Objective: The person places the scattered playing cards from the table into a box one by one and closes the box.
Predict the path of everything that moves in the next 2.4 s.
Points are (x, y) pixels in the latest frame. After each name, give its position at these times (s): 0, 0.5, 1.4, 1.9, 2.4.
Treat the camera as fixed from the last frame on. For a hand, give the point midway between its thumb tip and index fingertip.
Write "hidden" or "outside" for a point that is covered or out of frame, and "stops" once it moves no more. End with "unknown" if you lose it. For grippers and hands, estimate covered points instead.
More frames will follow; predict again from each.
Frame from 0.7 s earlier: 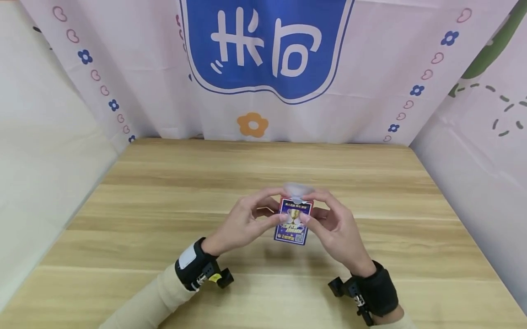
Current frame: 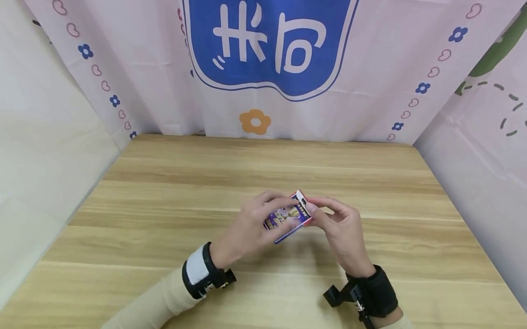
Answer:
left hand: (289, 214) (293, 223) (293, 224) (289, 222) unknown

